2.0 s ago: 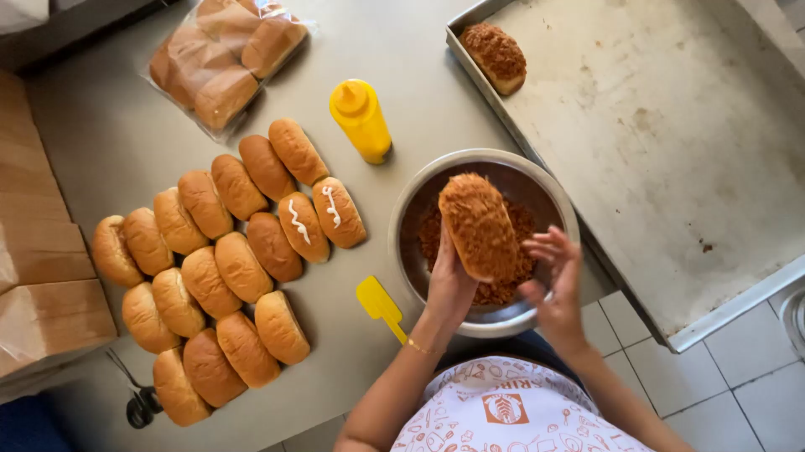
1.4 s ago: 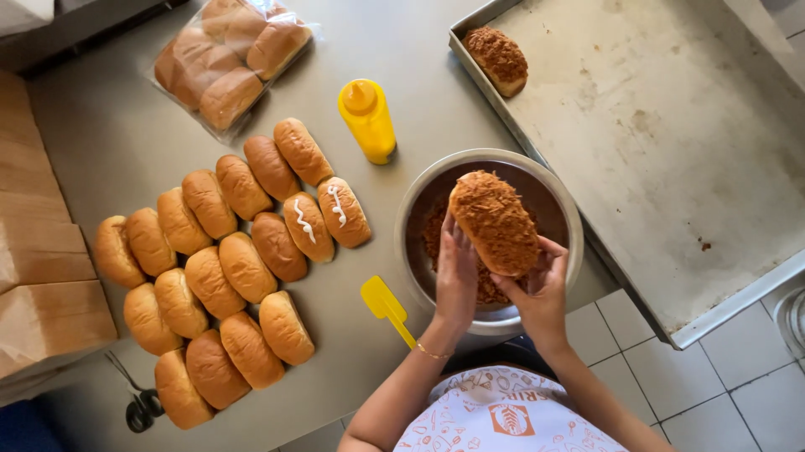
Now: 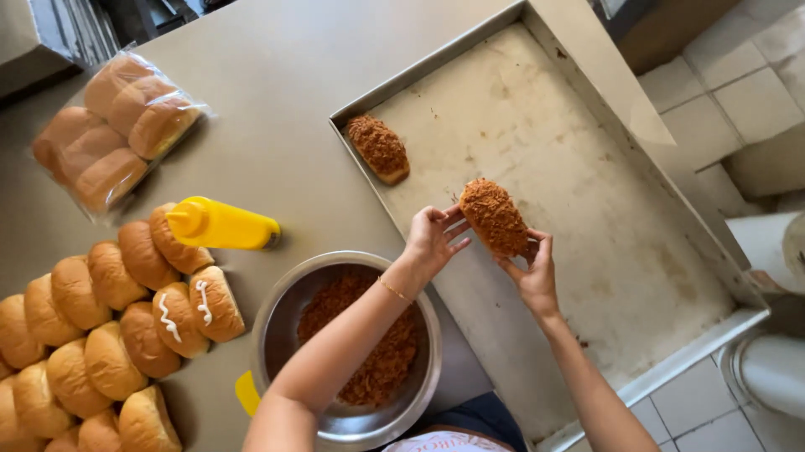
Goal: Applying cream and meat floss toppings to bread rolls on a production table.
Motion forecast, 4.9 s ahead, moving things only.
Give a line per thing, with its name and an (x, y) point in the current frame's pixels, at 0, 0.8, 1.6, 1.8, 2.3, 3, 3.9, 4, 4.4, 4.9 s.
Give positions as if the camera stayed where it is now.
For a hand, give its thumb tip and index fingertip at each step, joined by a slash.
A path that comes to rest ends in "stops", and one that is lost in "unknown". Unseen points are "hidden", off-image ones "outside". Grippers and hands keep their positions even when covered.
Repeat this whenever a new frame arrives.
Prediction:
floss-coated bread roll: (494, 218) (487, 155) (426, 105) (426, 104) (421, 116) stops
bread roll with cream: (216, 304) (216, 304) (216, 304) (216, 304) (216, 304) (216, 304) (216, 304) (216, 304) (216, 304) (241, 265)
left hand: (441, 215)/(465, 202) (454, 210)/(452, 202) (423, 202)/(428, 176) (423, 200)/(428, 176) (429, 203)/(429, 174) (353, 299)/(358, 267) (286, 365)/(269, 334) (209, 391)/(190, 368) (133, 434)/(129, 410) (166, 417)/(175, 395)
right hand: (488, 259)/(523, 228) (485, 200)/(514, 170) (434, 150)/(454, 118) (429, 149)/(453, 117) (448, 148)/(464, 115) (468, 209)/(460, 197) (340, 350)/(337, 336) (313, 373)/(312, 335) (178, 348)/(205, 313) (191, 320)/(237, 285)

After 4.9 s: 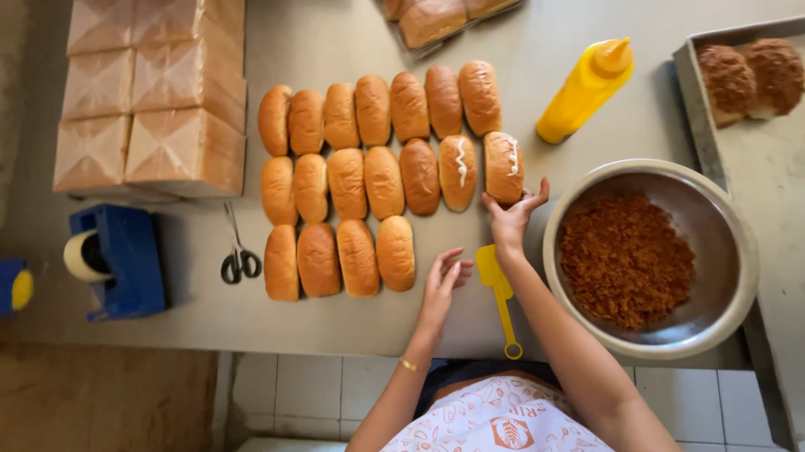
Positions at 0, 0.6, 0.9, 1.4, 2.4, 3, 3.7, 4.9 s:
bread roll with cream: (503, 168) (447, 256) (439, 275) (437, 282) (451, 302) (448, 292) (441, 280) (445, 279)
yellow plastic spatula: (499, 291) (499, 291) (496, 291) (520, 286) (508, 321) (509, 291) (502, 344) (498, 337)
left hand: (457, 264)/(460, 251) (412, 247)/(444, 241) (400, 257)/(447, 251) (405, 269)/(441, 258) (421, 284)/(454, 276) (419, 257)/(455, 266) (414, 253)/(457, 258) (418, 254)/(447, 256)
right hand: (482, 195)/(545, 179) (483, 309)/(510, 269) (506, 317)/(513, 282) (525, 310)/(524, 294) (535, 325)/(507, 302) (543, 300)/(521, 283) (538, 342)/(502, 323) (533, 327)/(504, 319)

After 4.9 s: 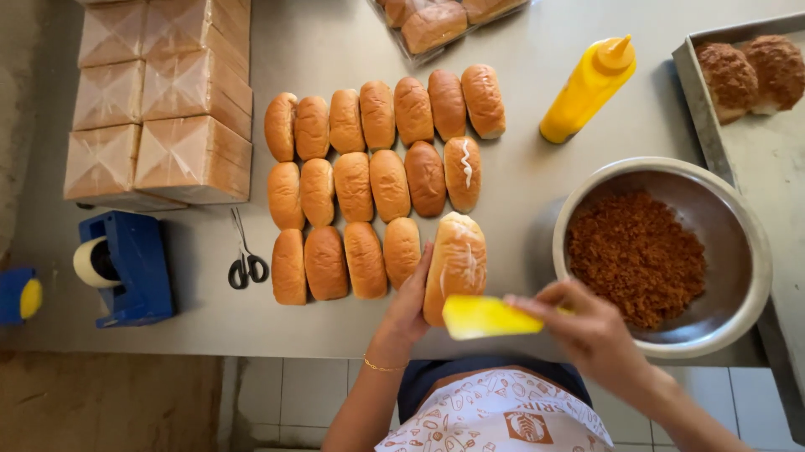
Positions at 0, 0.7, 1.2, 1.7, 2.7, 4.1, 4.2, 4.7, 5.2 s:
bread roll with cream: (457, 267) (465, 268) (460, 265) (465, 265) (472, 260) (464, 278) (462, 276) (464, 283) (461, 297)
yellow plastic spatula: (513, 316) (514, 266) (562, 263) (539, 266) (519, 285) (560, 262) (595, 236) (582, 235) (591, 230)
left hand: (429, 243)/(458, 246) (442, 243)/(474, 243) (439, 237)/(473, 240) (450, 241)/(477, 234) (456, 237)/(482, 255) (455, 261)/(476, 267) (454, 263)/(472, 265) (455, 253)/(483, 257) (451, 267)/(477, 281)
right hand: (546, 312)/(516, 305) (550, 292)/(518, 261) (585, 267)/(562, 249) (552, 252)/(537, 248) (537, 274)/(502, 274) (578, 263)/(568, 255) (620, 237)/(596, 218) (611, 227)/(575, 219) (624, 235)/(592, 217)

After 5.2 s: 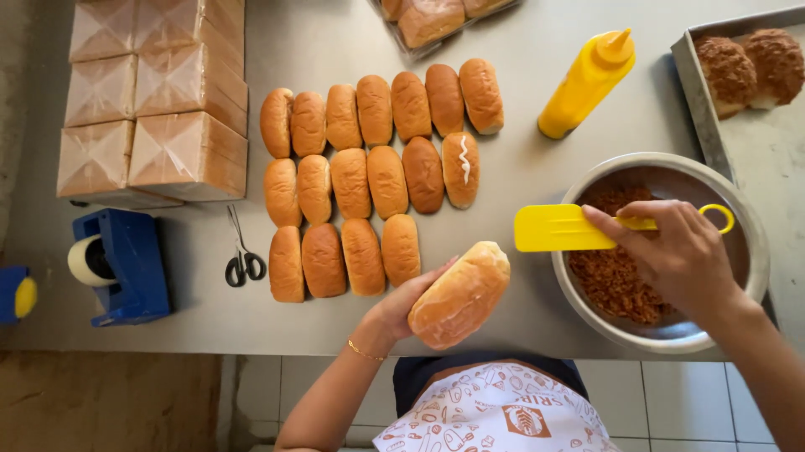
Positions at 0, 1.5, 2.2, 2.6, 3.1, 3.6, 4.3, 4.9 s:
bread roll with cream: (460, 295) (475, 265) (459, 278) (435, 279) (381, 278) (510, 259) (598, 250) (604, 245)
yellow plastic spatula: (591, 227) (516, 285) (584, 222) (579, 229) (471, 279) (527, 263) stops
left hand: (450, 265)/(476, 278) (455, 242)/(487, 259) (451, 257)/(484, 263) (422, 255)/(458, 261) (365, 258)/(402, 244) (495, 244)/(516, 237) (569, 240)/(590, 236) (580, 230)/(603, 227)
right hand: (624, 232)/(592, 213) (539, 275)/(504, 269) (612, 231)/(590, 207) (601, 235)/(587, 224) (464, 298)/(466, 285) (667, 244)/(660, 226) (695, 255)/(688, 244) (689, 253)/(690, 248)

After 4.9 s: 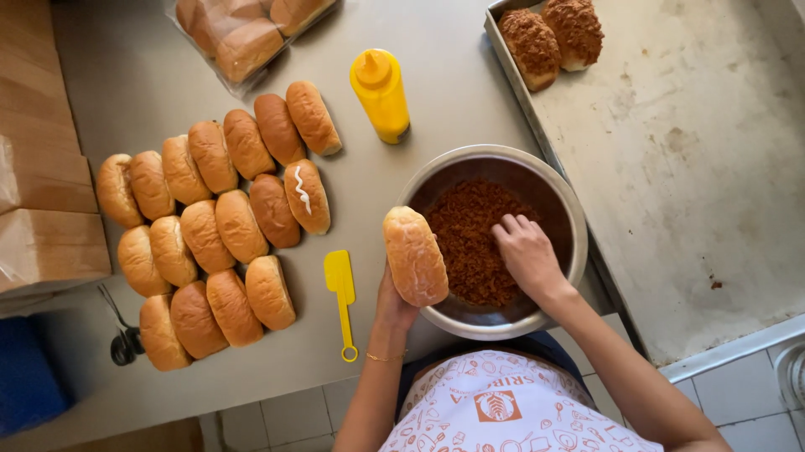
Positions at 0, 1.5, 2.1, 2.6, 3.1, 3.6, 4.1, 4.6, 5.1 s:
bread roll with cream: (415, 256) (430, 254) (427, 253) (425, 252) (426, 249) (443, 250) (477, 260) (484, 263) (486, 269)
left hand: (386, 249)/(413, 238) (403, 252)/(425, 245) (401, 250)/(424, 243) (401, 247)/(423, 240) (399, 248)/(422, 239) (416, 242)/(438, 238) (452, 242)/(474, 235) (458, 247)/(480, 236) (461, 253)/(483, 241)
right hand: (501, 240)/(500, 235) (508, 236)/(506, 236) (506, 241)/(508, 240) (504, 247)/(501, 249) (503, 253)/(492, 244) (513, 246)/(507, 239) (505, 244)/(479, 221) (504, 255)/(481, 246) (494, 243)/(491, 240)

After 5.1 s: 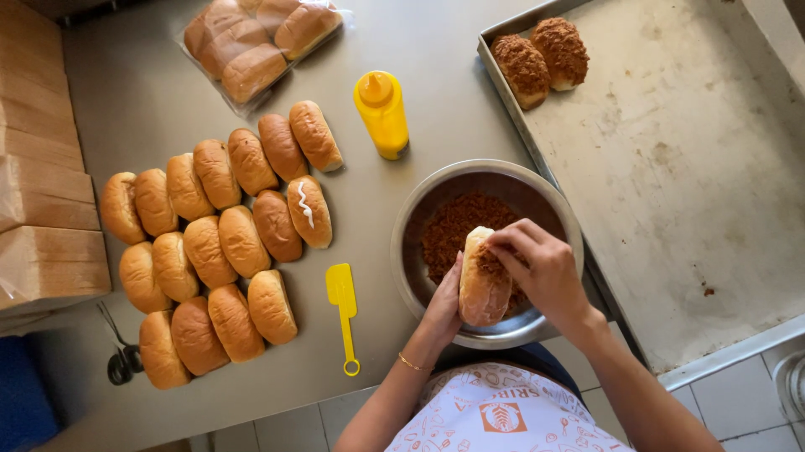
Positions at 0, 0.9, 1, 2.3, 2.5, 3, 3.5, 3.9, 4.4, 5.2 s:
bread roll with cream: (484, 276) (480, 271) (481, 271) (465, 263) (474, 267) (476, 264) (479, 264) (480, 258) (481, 262) (478, 248)
left hand: (459, 260)/(481, 249) (456, 253)/(479, 246) (459, 251)/(481, 246) (445, 243)/(467, 240) (451, 247)/(474, 244) (453, 242)/(471, 241) (454, 244)/(475, 241) (454, 240)/(474, 233) (453, 244)/(472, 237) (449, 232)/(473, 228)
right hand: (492, 249)/(488, 246) (493, 264)/(480, 260) (483, 271)/(479, 262) (512, 276)/(507, 263) (505, 262)/(503, 251) (489, 264)/(483, 257) (478, 266)/(475, 249) (506, 247)/(498, 241) (503, 249)/(487, 242) (483, 274)/(481, 268)

